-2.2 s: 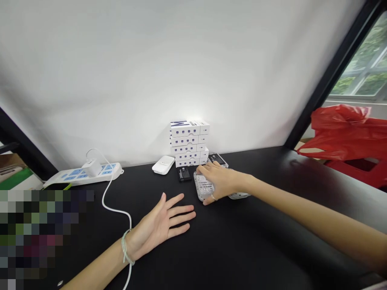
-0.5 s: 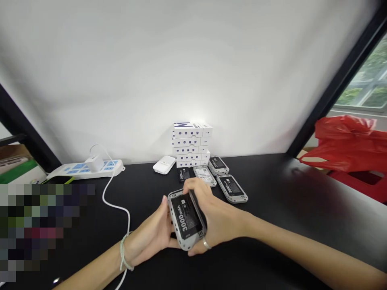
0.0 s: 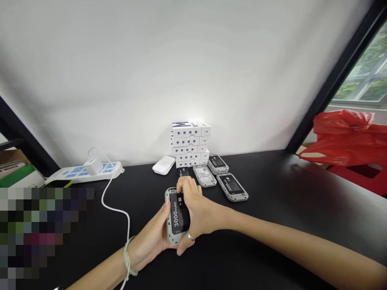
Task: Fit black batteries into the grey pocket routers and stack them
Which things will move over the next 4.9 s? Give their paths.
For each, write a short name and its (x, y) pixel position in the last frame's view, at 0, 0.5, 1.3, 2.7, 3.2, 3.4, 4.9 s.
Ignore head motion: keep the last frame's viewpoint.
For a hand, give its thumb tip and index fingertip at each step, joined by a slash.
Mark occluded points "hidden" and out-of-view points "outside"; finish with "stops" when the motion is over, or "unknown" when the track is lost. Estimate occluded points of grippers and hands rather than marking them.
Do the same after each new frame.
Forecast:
grey pocket router: (177, 215) (171, 207) (170, 207) (206, 178) (206, 174) stops
grey pocket router: (232, 187) (232, 187) (232, 187) (232, 187) (232, 187) (232, 187) (185, 216)
black 3000mAh battery: (179, 213) (182, 185) (183, 173) stops
black 3000mAh battery: (232, 184) (232, 184) (232, 184) (232, 184) hidden hidden (186, 212)
left hand: (172, 198)/(187, 199) (166, 190)/(181, 193) (165, 193)/(178, 194) (165, 195)/(183, 194) (168, 195)/(186, 196) (168, 195)/(187, 196) (172, 193)/(191, 199)
right hand: (185, 262)/(180, 195) (182, 196)/(184, 173) (188, 182)/(185, 175) (210, 194)/(199, 161) (211, 186)/(203, 173) (209, 184)/(201, 176) (192, 250)/(181, 194)

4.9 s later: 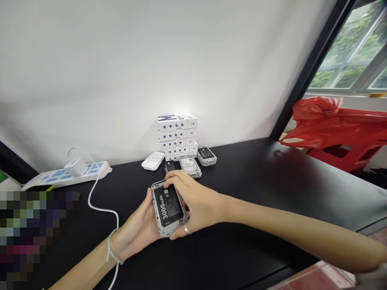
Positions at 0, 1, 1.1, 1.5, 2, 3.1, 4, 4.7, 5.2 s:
grey pocket router: (169, 209) (154, 204) (152, 204) (155, 199) (156, 200) (184, 162) stops
grey pocket router: (206, 155) (206, 155) (206, 155) (206, 155) (206, 155) (205, 154) (171, 216) (155, 200) (151, 199)
black 3000mAh battery: (169, 205) (159, 195) (158, 195) (165, 166) hidden (164, 165) (164, 165) (164, 165) hidden
black 3000mAh battery: (206, 153) (206, 153) (206, 153) (206, 153) (206, 153) (204, 152) (172, 212) (160, 195) (157, 181)
left hand: (156, 188)/(178, 192) (149, 184)/(167, 183) (150, 184)/(167, 182) (145, 183)/(165, 184) (148, 184)/(169, 185) (150, 190)/(173, 192) (153, 194)/(181, 201) (149, 186)/(170, 190) (150, 185)/(163, 182)
right hand: (178, 240)/(166, 188) (153, 208)/(152, 185) (154, 206)/(152, 185) (165, 171)/(166, 161) (154, 205)/(147, 169) (201, 155)/(200, 145) (183, 247)/(168, 192) (162, 231)/(161, 183) (152, 191)/(157, 171)

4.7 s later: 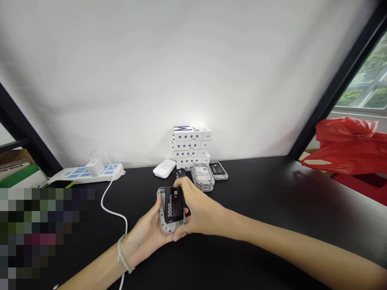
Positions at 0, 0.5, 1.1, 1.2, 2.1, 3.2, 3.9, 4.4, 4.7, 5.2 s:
grey pocket router: (171, 210) (167, 208) (167, 207) (168, 208) (202, 174) stops
grey pocket router: (218, 171) (218, 171) (218, 171) (218, 171) hidden (171, 212) (164, 208) (153, 201) (152, 202) (160, 201)
black 3000mAh battery: (174, 205) (171, 189) hidden hidden (181, 174) stops
black 3000mAh battery: (218, 168) (218, 168) (218, 168) (218, 168) hidden (172, 208) (167, 206) (161, 197) (156, 193) hidden
left hand: (163, 194)/(183, 201) (165, 194)/(176, 192) (162, 194)/(177, 196) (162, 194)/(177, 196) (161, 195)/(176, 191) (162, 193)/(182, 198) (161, 194)/(175, 193) (153, 190)/(168, 187) (155, 189)/(163, 182) (154, 191)/(166, 188)
right hand: (173, 244)/(174, 193) (166, 200)/(170, 179) (172, 177)/(179, 172) (167, 194)/(169, 173) (203, 186)/(199, 161) (175, 247)/(168, 194) (166, 243)/(171, 192) (157, 211)/(159, 181) (154, 197)/(155, 180) (174, 176)/(179, 169)

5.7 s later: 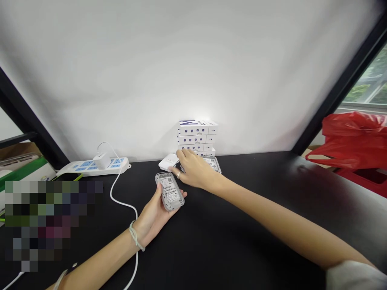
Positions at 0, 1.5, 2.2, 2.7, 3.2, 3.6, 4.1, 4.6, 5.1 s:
grey pocket router: (169, 191) (197, 178) (178, 209) (177, 208) (174, 209) (180, 209) (242, 161) (221, 167) (219, 166)
black 3000mAh battery: hidden hidden (184, 170) (180, 165) (177, 198) (181, 204) (243, 157) (223, 164) (221, 164)
left hand: (163, 180)/(175, 178) (169, 184)/(186, 190) (165, 182)/(184, 188) (162, 182)/(183, 186) (164, 181)/(185, 189) (167, 183)/(184, 186) (169, 184)/(189, 194) (173, 188)/(190, 199) (175, 189)/(189, 199)
right hand: (170, 171)/(176, 159) (211, 191)/(205, 183) (191, 179)/(187, 172) (177, 181)/(175, 156) (177, 214)/(166, 181) (182, 237)/(170, 187) (239, 174)/(235, 146) (223, 177)/(216, 159) (214, 177)/(208, 153)

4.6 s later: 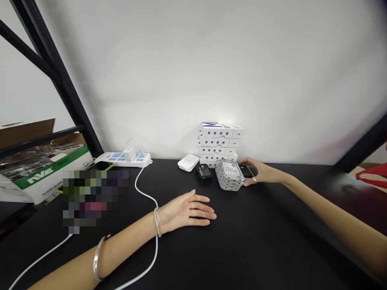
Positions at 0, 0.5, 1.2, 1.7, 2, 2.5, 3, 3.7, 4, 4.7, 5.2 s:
grey pocket router: (230, 172) (229, 171) (202, 206) (199, 202) (199, 203) (199, 203) (209, 217) (247, 183) (252, 169) hidden hidden
black 3000mAh battery: (204, 170) (204, 170) (204, 170) (203, 173) (203, 178) (199, 199) (210, 215) (249, 181) (253, 167) hidden hidden
left hand: (195, 187)/(210, 200) (197, 189)/(210, 200) (192, 182)/(210, 194) (185, 179)/(208, 193) (182, 177)/(208, 191) (183, 176)/(207, 190) (189, 181)/(210, 200) (200, 191)/(212, 199) (203, 195)/(211, 200) (203, 195)/(212, 202) (200, 187)/(212, 198)
right hand: (246, 184)/(238, 164) (237, 183)/(231, 157) (204, 213)/(198, 185) (208, 186)/(207, 174) (199, 194)/(194, 165) (195, 209)/(191, 184) (213, 220)/(205, 190) (249, 206)/(238, 165) (255, 182)/(246, 159) (235, 184)/(235, 166) (229, 200)/(223, 164)

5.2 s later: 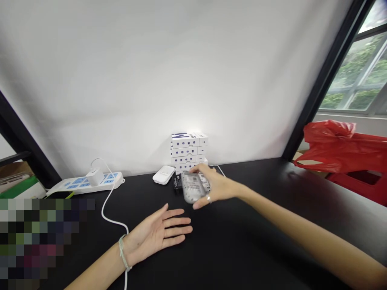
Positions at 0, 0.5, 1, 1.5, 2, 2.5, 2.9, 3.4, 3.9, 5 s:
grey pocket router: hidden hidden hidden (200, 182) (200, 182) (200, 182) (200, 182) (200, 184) (179, 211) (174, 221)
grey pocket router: (193, 187) (178, 220) (177, 220) (174, 220) (173, 216) (207, 223) (227, 197) stops
black 3000mAh battery: hidden hidden hidden (179, 182) (179, 182) (179, 182) (179, 182) (179, 182) (179, 182) (173, 200)
black 3000mAh battery: (178, 182) (179, 181) (176, 183) (176, 209) (175, 211) (210, 219) (228, 195) stops
left hand: (169, 203)/(184, 211) (172, 208)/(180, 207) (170, 207)/(180, 209) (168, 205)/(180, 207) (170, 207)/(178, 203) (166, 203)/(182, 206) (171, 206)/(184, 211) (171, 207)/(184, 212) (166, 201)/(182, 206) (166, 203)/(181, 206)
right hand: (197, 210)/(192, 173) (181, 190)/(180, 184) (176, 199)/(174, 173) (179, 231)/(173, 196) (176, 226)/(172, 198) (223, 258)/(201, 201) (235, 217)/(223, 195) (203, 196)/(195, 170) (185, 242)/(175, 189) (175, 219)/(171, 186)

